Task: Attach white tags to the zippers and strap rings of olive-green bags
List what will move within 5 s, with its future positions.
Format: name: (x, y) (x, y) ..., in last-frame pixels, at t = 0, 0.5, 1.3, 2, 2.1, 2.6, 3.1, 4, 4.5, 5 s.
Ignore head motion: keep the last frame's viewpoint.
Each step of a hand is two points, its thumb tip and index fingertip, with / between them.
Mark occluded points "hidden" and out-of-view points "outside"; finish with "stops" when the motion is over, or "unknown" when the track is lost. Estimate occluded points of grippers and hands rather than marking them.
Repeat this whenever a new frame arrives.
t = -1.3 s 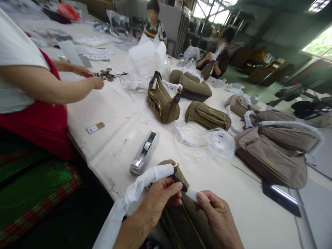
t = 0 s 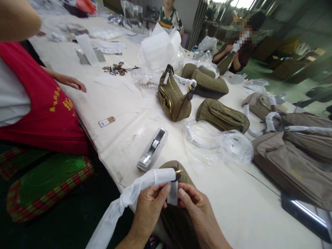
olive-green bag with white-wrapped strap: (176, 211) (182, 217) (191, 217) (193, 209) (192, 209) (193, 206) (189, 202) stops
white paper tag: (173, 193) (178, 198) (179, 190) (169, 189) (168, 189) (168, 186) (167, 185) (172, 183) stops
left hand: (172, 186)/(173, 189) (176, 186)/(176, 193) (174, 182)/(172, 184) (167, 183)/(163, 180) (167, 184)/(162, 181) (168, 182)/(165, 180) (167, 180)/(165, 182) (167, 179)/(169, 185) (168, 178)/(170, 188) (166, 186)/(170, 182)
right hand: (178, 190)/(173, 188) (179, 183)/(179, 191) (177, 169)/(178, 177) (173, 179)/(171, 187) (173, 179)/(170, 186) (172, 181)/(166, 185) (168, 187)/(166, 187) (175, 195)/(167, 189) (176, 191)/(171, 188) (178, 193)/(172, 194)

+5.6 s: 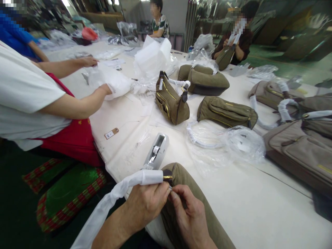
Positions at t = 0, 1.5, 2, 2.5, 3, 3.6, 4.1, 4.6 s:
olive-green bag with white-wrapped strap: (189, 209) (175, 216) (173, 222) (174, 221) (181, 222) (179, 221) (171, 211) (163, 202)
white paper tag: (171, 189) (166, 197) (163, 204) (161, 201) (157, 204) (152, 201) hidden hidden
left hand: (167, 189)/(167, 193) (167, 197)/(173, 197) (163, 198)/(169, 208) (163, 200)/(167, 203) (164, 204)/(162, 191) (157, 194)/(159, 198) unknown
right hand: (174, 195)/(170, 196) (168, 202)/(168, 201) (164, 191)/(169, 202) (168, 191)/(171, 197) (160, 198)/(163, 198) (161, 194)/(163, 200) unknown

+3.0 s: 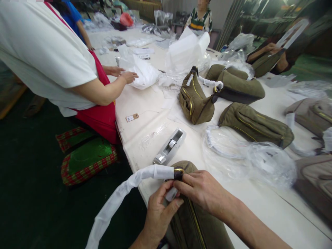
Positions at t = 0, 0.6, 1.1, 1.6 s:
olive-green bag with white-wrapped strap: (195, 218) (193, 216) (187, 205) (180, 194)
left hand: (178, 196)/(176, 183) (172, 185)/(173, 189) unknown

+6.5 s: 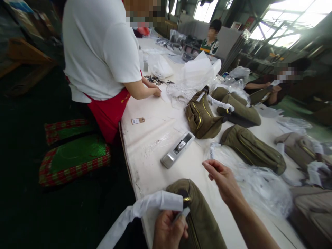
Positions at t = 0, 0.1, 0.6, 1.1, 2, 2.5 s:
olive-green bag with white-wrapped strap: (198, 220) (202, 225) (199, 239) (202, 241) outside outside
white paper tag: (183, 214) (185, 214) (183, 221) (184, 225) (185, 232) (182, 226)
left hand: (187, 215)/(185, 226) (189, 212)/(188, 222) (191, 218)/(192, 213) (190, 218)/(192, 218) (190, 223)/(188, 217) (183, 224)/(186, 216)
right hand: (202, 164)/(204, 168) (214, 192)/(218, 198) (195, 222)/(195, 230) (195, 218)/(200, 224) (192, 229)/(183, 222) (208, 223)/(199, 208)

